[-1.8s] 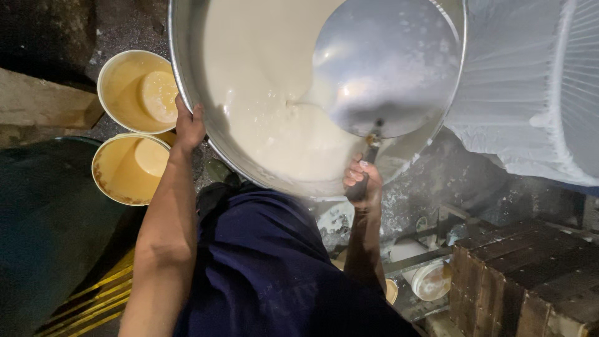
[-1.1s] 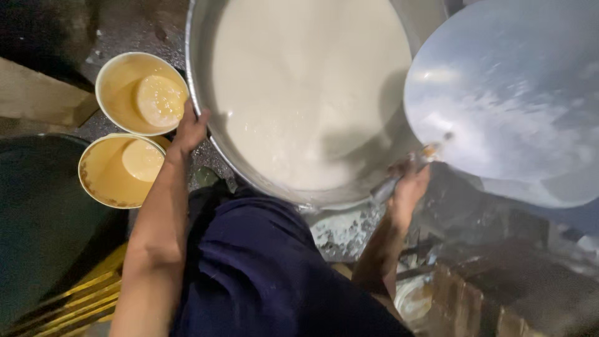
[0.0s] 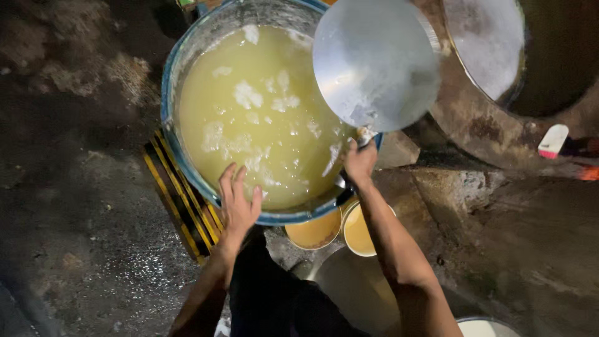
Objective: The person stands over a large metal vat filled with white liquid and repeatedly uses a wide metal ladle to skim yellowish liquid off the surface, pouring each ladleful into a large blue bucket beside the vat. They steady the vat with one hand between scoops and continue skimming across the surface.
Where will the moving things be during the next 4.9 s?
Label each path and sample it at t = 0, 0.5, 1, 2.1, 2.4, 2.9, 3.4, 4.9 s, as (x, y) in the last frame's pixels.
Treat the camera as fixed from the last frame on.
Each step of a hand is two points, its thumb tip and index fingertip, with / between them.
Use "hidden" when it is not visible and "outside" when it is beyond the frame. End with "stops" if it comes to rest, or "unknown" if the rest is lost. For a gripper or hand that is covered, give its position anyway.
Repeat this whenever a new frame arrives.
wide metal ladle with dark handle: (376, 66) (265, 128) (276, 128) outside outside outside outside (427, 92)
left hand: (255, 185)/(241, 168) (247, 198)/(234, 187) (243, 194)/(226, 182) (377, 306)/(385, 291) (407, 331)/(423, 308) (400, 319)/(416, 298) (408, 326)/(425, 303) (263, 185)/(241, 165)
right hand: (351, 138)/(360, 137) (284, 180)/(281, 179) (293, 204)/(293, 201) outside outside outside outside (375, 168)/(379, 166)

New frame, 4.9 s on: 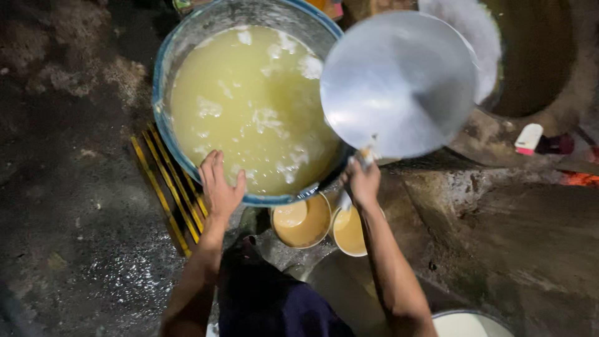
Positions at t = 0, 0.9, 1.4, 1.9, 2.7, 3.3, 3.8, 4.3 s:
wide metal ladle with dark handle: (398, 87) (248, 117) (347, 179) (433, 331) outside outside outside outside
left hand: (242, 173)/(219, 152) (230, 181)/(209, 168) (225, 173)/(214, 161) (318, 222)/(315, 207) (386, 316)/(401, 291) (389, 315)/(407, 295) (395, 317)/(410, 294) (396, 320)/(408, 294)
right hand: (352, 160)/(356, 159) (271, 180)/(272, 177) (342, 257)/(342, 254) outside outside outside outside outside

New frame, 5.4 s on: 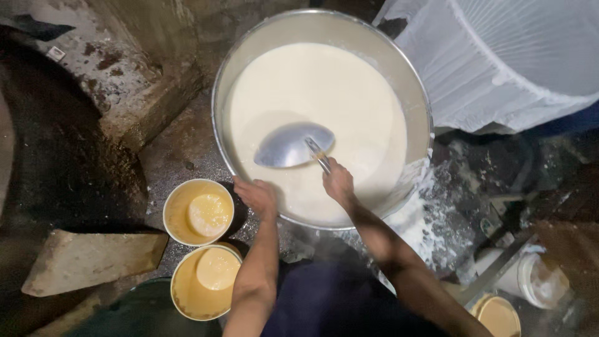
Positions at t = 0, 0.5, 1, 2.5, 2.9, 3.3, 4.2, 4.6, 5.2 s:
wide metal ladle with dark handle: (296, 146) (339, 166) (380, 164) (396, 133) (391, 146) (376, 149) (307, 138) (283, 155) (298, 180)
left hand: (256, 181)/(231, 177) (248, 183)/(224, 178) (240, 185)/(219, 182) (239, 191)/(232, 195) (239, 192)/(232, 194) (241, 191)/(234, 194) stops
right hand: (327, 172)/(329, 161) (371, 188)/(373, 175) (412, 179)/(412, 169) (387, 163)/(395, 165) (380, 174)/(381, 178) (366, 173)/(369, 177) (311, 162)/(323, 155) (302, 178)/(306, 163) (327, 203)/(323, 189)

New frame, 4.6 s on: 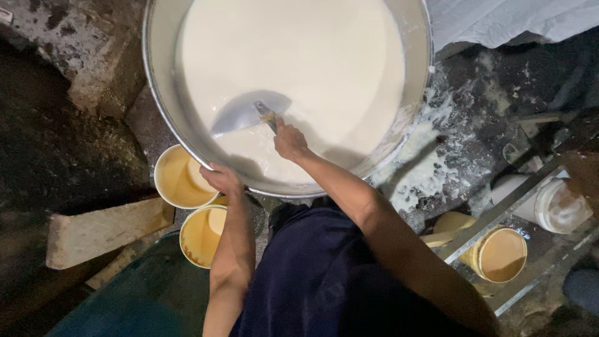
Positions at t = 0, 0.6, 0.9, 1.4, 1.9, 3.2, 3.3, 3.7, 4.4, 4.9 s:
wide metal ladle with dark handle: (251, 112) (274, 137) (298, 145) (342, 148) (383, 137) (389, 55) (386, 55) (386, 78) (366, 93) (321, 79)
right hand: (277, 137)/(280, 117) (308, 161)/(304, 144) (331, 169)/(330, 152) (376, 174)/(379, 152) (432, 156)/(426, 143) (420, 107)/(437, 92) (401, 111)/(413, 100) (379, 127)/(383, 128) (360, 139)/(359, 143) (324, 125)/(327, 130)

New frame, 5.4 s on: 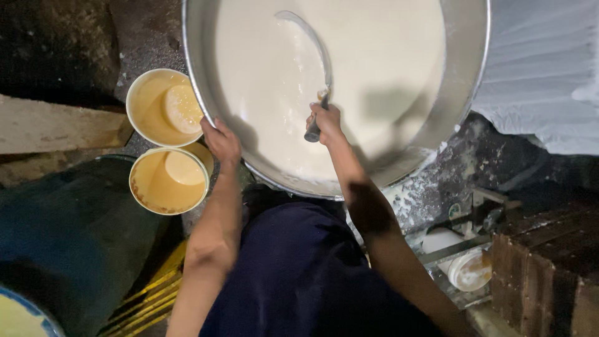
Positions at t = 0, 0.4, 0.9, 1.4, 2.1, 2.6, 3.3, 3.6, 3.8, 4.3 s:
wide metal ladle with dark handle: (316, 49) (277, 50) (266, 86) (293, 123) (346, 157) (385, 166) (486, 214) (443, 167) (441, 150) (423, 168)
left hand: (215, 116)/(205, 110) (218, 115)/(211, 109) (220, 110)/(212, 105) (219, 109)/(208, 105) (217, 104)/(209, 103) (215, 102)/(204, 98) (215, 102)/(204, 98) (214, 101)/(205, 99) (213, 101)/(203, 97) (211, 104)/(200, 98)
right hand: (309, 100)/(313, 106) (286, 99)/(295, 97) (288, 126)/(301, 111) (315, 162)/(326, 150) (368, 195)/(376, 176) (416, 203)/(422, 187) (527, 257)/(523, 243) (476, 246)/(499, 231) (418, 227)/(416, 212) (382, 218)/(374, 212)

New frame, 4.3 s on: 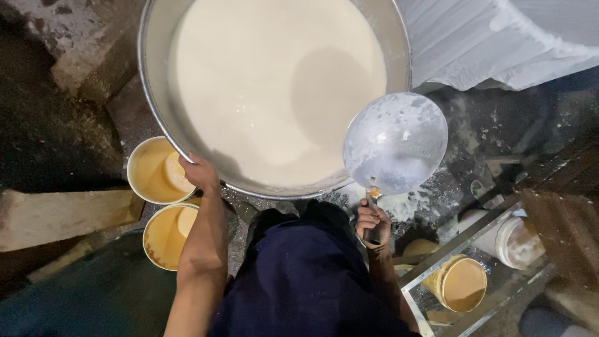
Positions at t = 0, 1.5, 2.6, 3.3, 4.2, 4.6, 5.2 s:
wide metal ladle with dark handle: (395, 145) (412, 145) (414, 147) (413, 146) (414, 142) stops
right hand: (377, 206)/(367, 202) (366, 196)/(362, 195) stops

